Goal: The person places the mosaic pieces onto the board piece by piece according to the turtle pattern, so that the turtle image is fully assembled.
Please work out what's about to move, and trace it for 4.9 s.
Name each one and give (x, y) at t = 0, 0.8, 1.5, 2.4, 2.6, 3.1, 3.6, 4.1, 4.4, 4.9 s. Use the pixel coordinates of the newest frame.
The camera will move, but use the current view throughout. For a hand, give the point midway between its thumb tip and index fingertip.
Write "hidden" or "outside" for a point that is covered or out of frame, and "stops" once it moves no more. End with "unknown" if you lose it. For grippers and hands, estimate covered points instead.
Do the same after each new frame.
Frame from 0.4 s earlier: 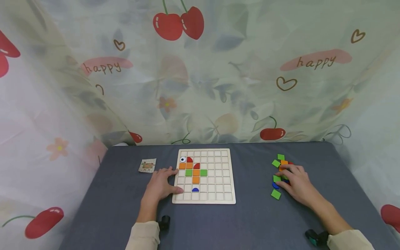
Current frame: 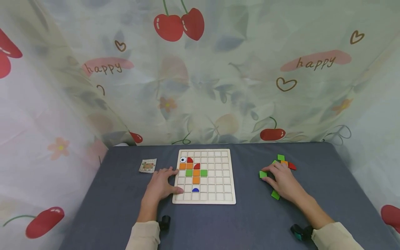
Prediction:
green square tile: (263, 174) (223, 176) (204, 180) stops
right hand: (260, 175) (222, 175) (203, 179) (203, 179) (203, 178) (210, 171) (232, 165) (256, 164) (267, 162) (274, 164)

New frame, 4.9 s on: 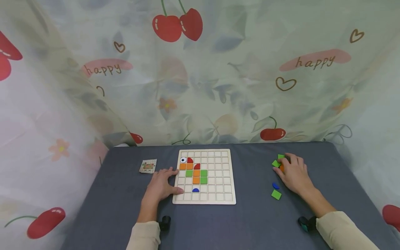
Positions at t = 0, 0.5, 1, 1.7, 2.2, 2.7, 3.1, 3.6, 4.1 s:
green square tile: (276, 164) (268, 166) (247, 163) (217, 164) (205, 164) stops
right hand: (274, 164) (266, 165) (245, 163) (216, 164) (205, 164) (204, 164) (204, 164) (203, 162) (215, 161)

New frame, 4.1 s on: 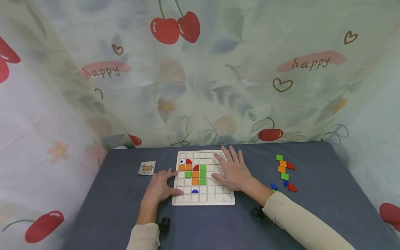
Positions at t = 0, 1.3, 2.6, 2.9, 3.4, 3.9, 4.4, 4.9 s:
green square tile: (279, 158) (279, 158) (258, 159) (244, 160) (225, 163) (214, 165) (210, 166) (210, 167)
right hand: (213, 162) (265, 156) (254, 159) (241, 159) (222, 162) (211, 164) (207, 166) (208, 166)

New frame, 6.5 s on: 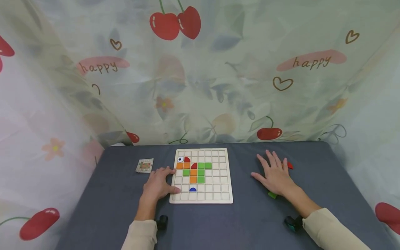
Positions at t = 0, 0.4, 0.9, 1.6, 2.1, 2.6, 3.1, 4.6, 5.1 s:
orange square tile: (280, 166) (280, 166) (280, 166) (275, 162) (263, 163) (243, 164) (221, 167) (208, 172) (208, 172)
right hand: (253, 162) (269, 161) (276, 164) (274, 162) (261, 161) (242, 164) (221, 166) (209, 171) (212, 167)

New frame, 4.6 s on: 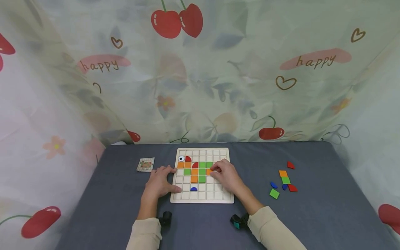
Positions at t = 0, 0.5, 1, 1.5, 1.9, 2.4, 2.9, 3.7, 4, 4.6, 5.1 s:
orange square tile: (283, 174) (283, 174) (283, 174) (283, 174) (283, 174) (283, 174) (281, 173) (256, 170) (242, 170) (214, 178) (209, 180)
right hand: (210, 170) (213, 166) (231, 162) (253, 165) (269, 167) (279, 171) (278, 172) (254, 169) (240, 170) (214, 177) (210, 179)

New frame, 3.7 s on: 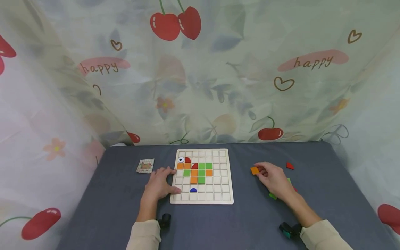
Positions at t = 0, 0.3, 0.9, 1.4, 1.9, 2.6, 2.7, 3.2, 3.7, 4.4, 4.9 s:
orange square tile: (255, 170) (241, 171) (213, 178) (209, 181) stops
blue semicircle tile: (273, 186) (273, 186) (273, 186) (273, 186) (273, 186) (273, 186) (273, 186) (273, 186) (273, 186) (273, 186) (266, 181)
right hand: (253, 169) (240, 171) (214, 178) (209, 179) (209, 179) (212, 174) (215, 174) (238, 174) (260, 174) (269, 183) (262, 180)

